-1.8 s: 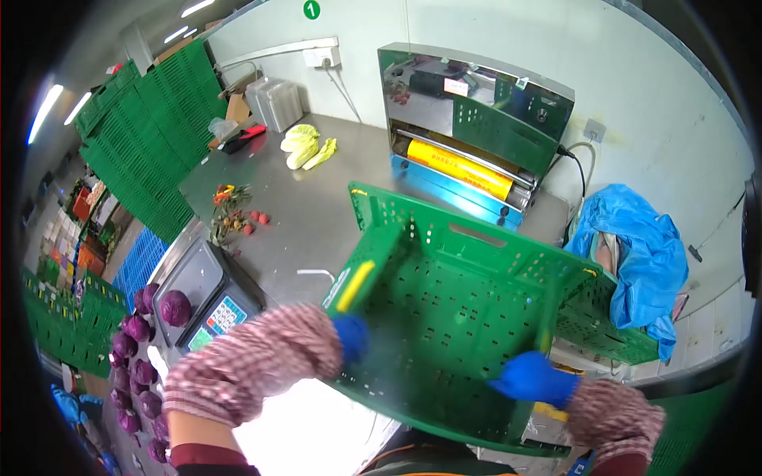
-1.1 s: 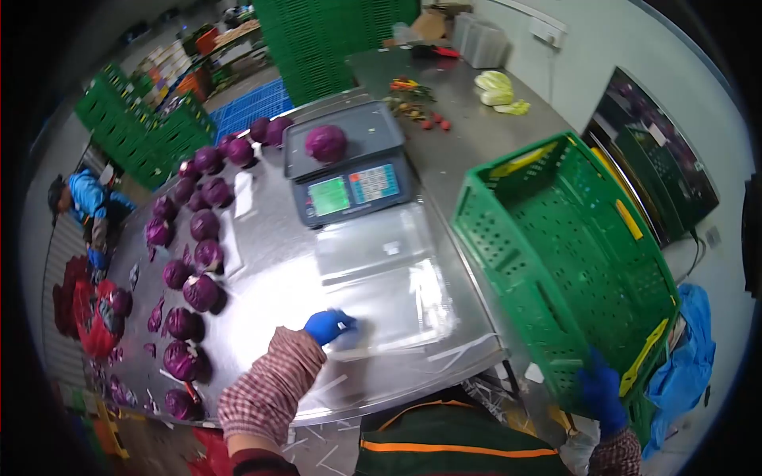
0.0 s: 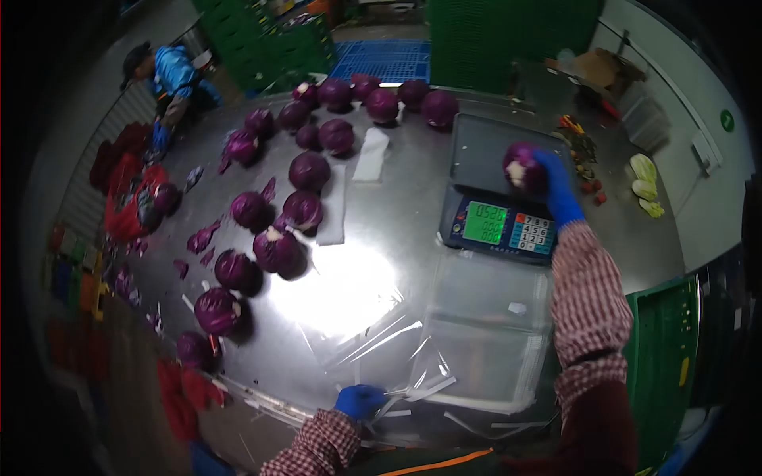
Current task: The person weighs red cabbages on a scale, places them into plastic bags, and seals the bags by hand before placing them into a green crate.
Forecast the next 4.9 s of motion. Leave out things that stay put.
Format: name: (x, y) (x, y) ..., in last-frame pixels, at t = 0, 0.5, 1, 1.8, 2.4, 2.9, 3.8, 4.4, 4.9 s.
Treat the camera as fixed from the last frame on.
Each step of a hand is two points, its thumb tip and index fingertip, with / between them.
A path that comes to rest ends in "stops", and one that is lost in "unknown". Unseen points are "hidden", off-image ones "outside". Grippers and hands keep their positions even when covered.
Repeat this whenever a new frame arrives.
red cabbage: (524, 168) (423, 439) (337, 385) (303, 395) (303, 401) (315, 389) (345, 427) (364, 425) (474, 409)
clear plastic bag: (375, 347) (368, 370) (333, 384) (298, 412) (298, 424) (315, 417) (342, 434) (362, 427) (468, 414)
left hand: (384, 397)/(382, 392) (371, 395)/(375, 386) (310, 380)/(309, 373) (284, 432)/(288, 436) (288, 449)/(302, 451) (300, 461)/(313, 466) (277, 389)/(285, 394) (335, 420)/(340, 408) (421, 426)/(437, 402)
right hand: (539, 152)/(537, 148) (422, 447)/(429, 413) (367, 376)/(384, 351) (279, 456)/(265, 441) (290, 469)/(286, 460) outside (415, 403)/(414, 409) (387, 425)/(390, 403) (528, 422)/(492, 403)

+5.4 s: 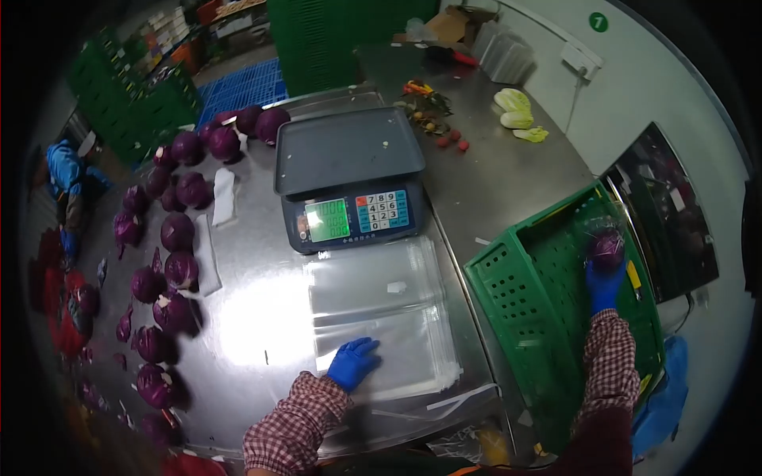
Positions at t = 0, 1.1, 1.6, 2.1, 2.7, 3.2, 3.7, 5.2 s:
red cabbage: (606, 249) hidden hidden hidden hidden hidden hidden (566, 258)
red cabbage: (174, 312) (174, 312) (199, 359) (242, 417) (202, 408) (203, 412) (203, 409) (267, 432)
clear plastic bag: (604, 240) hidden hidden hidden hidden hidden hidden (566, 258)
clear plastic bag: (381, 349) (244, 399) (237, 398) (228, 397) (230, 424) (221, 429) (229, 432) (259, 434)
left hand: (378, 367)/(379, 357) (265, 426)/(266, 414) unknown
right hand: (608, 256)/(616, 245) (165, 328)/(169, 279) unknown

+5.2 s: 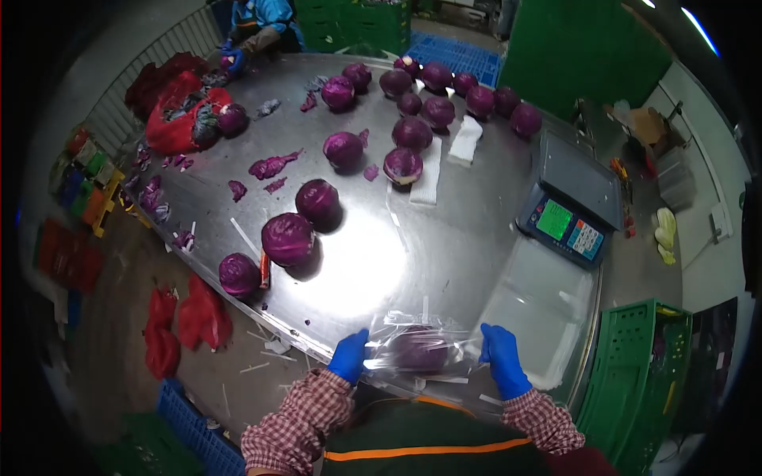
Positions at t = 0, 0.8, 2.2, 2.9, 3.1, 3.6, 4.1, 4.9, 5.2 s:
red cabbage: (420, 350) (500, 363) hidden hidden hidden hidden hidden hidden hidden
red cabbage: (402, 165) (402, 165) (402, 165) (575, 157) (598, 186) (601, 184) (601, 184) (505, 331) (420, 303)
clear plastic bag: (420, 347) (506, 362) hidden hidden hidden hidden hidden hidden hidden
clear plastic bag: hidden hidden (378, 302) (340, 299) (340, 264) (403, 265) (450, 275) (441, 290) (427, 294)
left hand: (365, 332)/(369, 343) (491, 344)/(490, 332) (396, 327)/(398, 317) (357, 345)/(366, 332) (334, 308)/(343, 290) (363, 299)/(379, 282) (441, 308)/(454, 297) (438, 338)/(453, 314) (412, 326)/(428, 291)
right hand: (488, 324)/(487, 337) (526, 378)/(520, 357) (451, 203)/(472, 171) (565, 161)/(591, 144) (587, 180)/(612, 171) (419, 384)/(400, 370) (580, 425)/(578, 411) (528, 320)/(518, 313) (465, 324)/(498, 286)

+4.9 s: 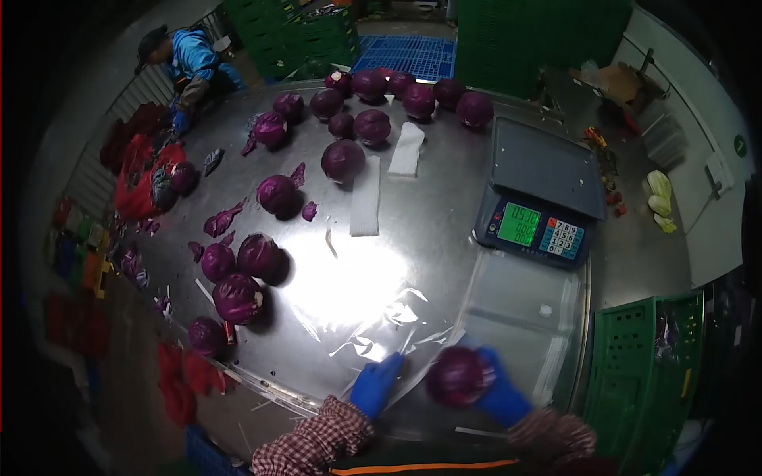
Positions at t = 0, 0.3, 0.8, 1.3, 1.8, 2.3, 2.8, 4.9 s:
red cabbage: (457, 376) (356, 356) (345, 359) (350, 395) (321, 401) (315, 387) (289, 395) (295, 389)
clear plastic bag: (387, 333) (363, 346) (372, 384) (360, 392) (340, 414) (346, 385) (324, 381) (328, 385)
left hand: (391, 383)/(402, 358) (349, 381)/(355, 350) (331, 411)/(335, 411) (302, 415)/(308, 425) (296, 429)/(306, 434) (291, 421)/(305, 424) (275, 421)/(290, 429) (278, 425)/(295, 438)
right hand: (480, 365)/(470, 355) (397, 383)/(423, 344) (401, 360)/(401, 344) (387, 373)/(372, 353) (340, 445)/(322, 428) (280, 444)/(270, 429) (272, 443)/(260, 431) (406, 432)/(416, 434)

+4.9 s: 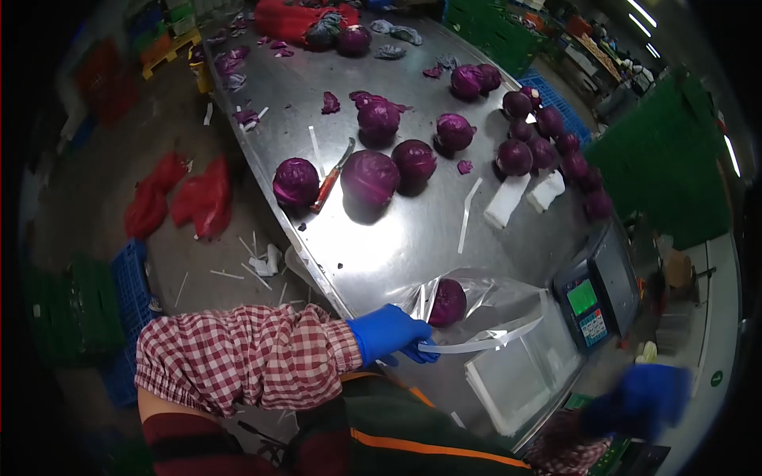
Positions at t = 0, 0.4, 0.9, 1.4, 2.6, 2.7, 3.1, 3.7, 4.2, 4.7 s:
red cabbage: (442, 302) (447, 302) (446, 304) (446, 303) (456, 308) (454, 308) (445, 308) (437, 305) (436, 333) (412, 346)
clear plastic bag: (470, 315) (476, 314) (469, 315) (468, 317) (467, 342) (472, 332) (461, 334) (438, 333) (443, 333) (412, 351)
left hand: (433, 330)/(426, 352) (436, 348)/(434, 339) (426, 346)/(415, 350) (421, 330)/(417, 344) (420, 328)/(414, 336) (420, 331)/(413, 340) (407, 333)/(407, 342) (361, 329)/(359, 293) (398, 292)/(401, 299) (388, 325)/(407, 303)
right hand: (578, 366)/(580, 370) (438, 364)/(436, 347) (410, 364)/(416, 350) (443, 379)/(451, 362) (508, 384)/(509, 362) (436, 362)/(433, 340) (405, 357)/(411, 343) (522, 418)/(533, 396) (518, 320)/(508, 330) (441, 355)/(455, 336)

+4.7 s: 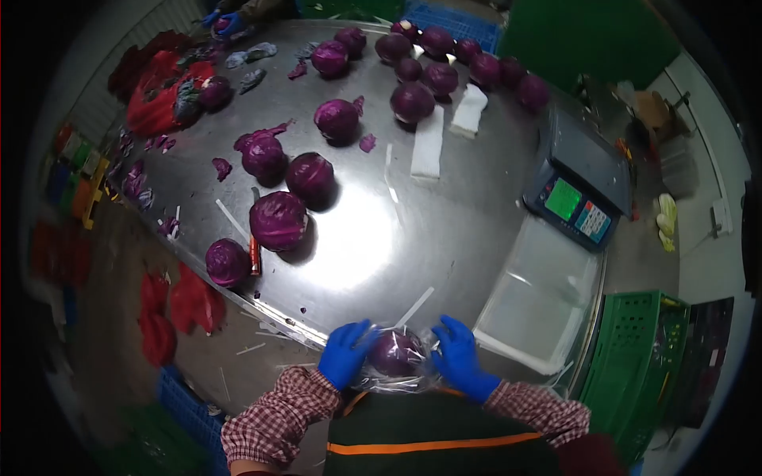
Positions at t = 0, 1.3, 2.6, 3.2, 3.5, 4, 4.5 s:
red cabbage: (396, 355) (656, 322) hidden hidden hidden hidden hidden
large red cabbage: (279, 221) (279, 221) (279, 221) (279, 221) (279, 221) (341, 229) (485, 361)
clear plastic bag: (399, 358) (656, 323) hidden hidden hidden hidden hidden
clear plastic bag: hidden (521, 310) (400, 246) (393, 306) (359, 302) (335, 300) (376, 307)
left hand: (363, 347)/(365, 321) (533, 297)/(532, 295) (282, 398)/(285, 392) (399, 324)/(397, 321) (384, 327)/(385, 319) (319, 243)/(310, 235) (387, 335)/(387, 319)
right hand: (431, 347)/(434, 323) (646, 333)/(633, 331) (508, 464)/(507, 463) (464, 358)/(456, 355) (274, 262)/(265, 205) (346, 210)/(357, 206) (449, 377)/(450, 356)

